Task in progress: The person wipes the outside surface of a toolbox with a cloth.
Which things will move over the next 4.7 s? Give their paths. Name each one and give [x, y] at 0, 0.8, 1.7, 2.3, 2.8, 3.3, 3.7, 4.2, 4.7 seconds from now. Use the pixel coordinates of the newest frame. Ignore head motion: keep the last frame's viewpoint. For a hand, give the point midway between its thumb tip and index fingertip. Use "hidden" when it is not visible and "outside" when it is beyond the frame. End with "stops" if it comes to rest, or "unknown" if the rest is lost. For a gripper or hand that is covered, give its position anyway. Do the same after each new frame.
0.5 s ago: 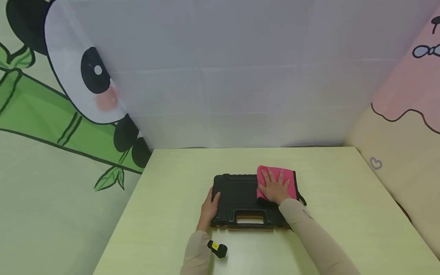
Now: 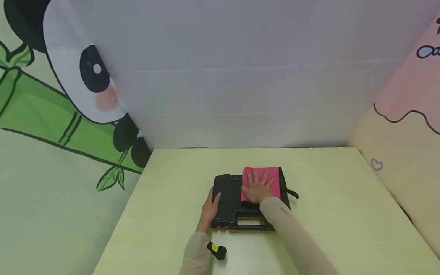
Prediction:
pink cloth with black trim: [261, 186] [237, 189] [276, 187] [246, 191] [258, 194] [271, 197] [278, 204] [244, 209] [245, 212]
right hand: [238, 178] [214, 183] [252, 179] [224, 184] unknown

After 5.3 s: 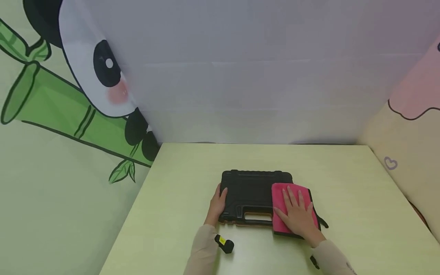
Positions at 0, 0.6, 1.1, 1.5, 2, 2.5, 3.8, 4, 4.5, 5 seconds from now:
pink cloth with black trim: [294, 210] [263, 209] [268, 209] [294, 210] [279, 207] [246, 205] [289, 211] [288, 199] [287, 179] [297, 200]
right hand: [272, 198] [236, 201] [242, 197] [272, 194] [255, 192] [222, 196] [286, 197] [284, 189] [282, 173] [292, 194]

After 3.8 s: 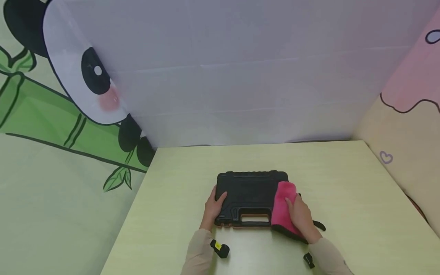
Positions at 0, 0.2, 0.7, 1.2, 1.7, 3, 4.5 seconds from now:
pink cloth with black trim: [287, 210] [285, 198] [284, 178] [295, 198] [298, 224] [288, 188] [281, 185]
right hand: [284, 196] [281, 188] [278, 172] [289, 193] [293, 211] [282, 182] [274, 177]

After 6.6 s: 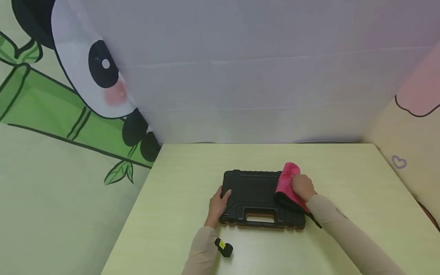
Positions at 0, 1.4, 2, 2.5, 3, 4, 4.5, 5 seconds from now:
pink cloth with black trim: [291, 188] [248, 187] [231, 183] [261, 179] [290, 185] [272, 179] [247, 181] [237, 183]
right hand: [286, 182] [231, 176] [214, 174] [242, 170] [272, 171] [251, 169] [230, 171] [219, 174]

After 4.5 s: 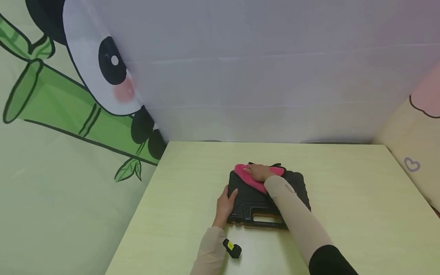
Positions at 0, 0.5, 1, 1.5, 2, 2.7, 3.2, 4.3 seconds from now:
pink cloth with black trim: [256, 177] [246, 180] [262, 180] [286, 180] [301, 179] [292, 178] [273, 176] [252, 179]
right hand: [239, 168] [228, 171] [243, 170] [265, 168] [284, 165] [275, 166] [254, 167] [232, 172]

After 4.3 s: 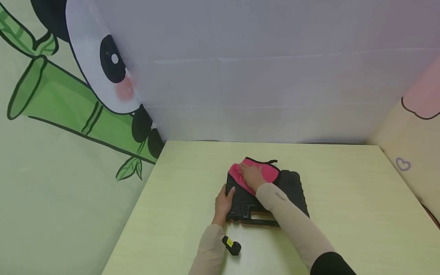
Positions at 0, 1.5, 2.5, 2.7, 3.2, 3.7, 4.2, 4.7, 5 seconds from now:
pink cloth with black trim: [252, 176] [302, 210] [292, 208] [276, 208] [257, 212] [266, 217] [287, 217] [314, 214] [310, 215]
right hand: [233, 168] [280, 211] [271, 206] [257, 207] [238, 206] [248, 213] [274, 217] [296, 209] [290, 210]

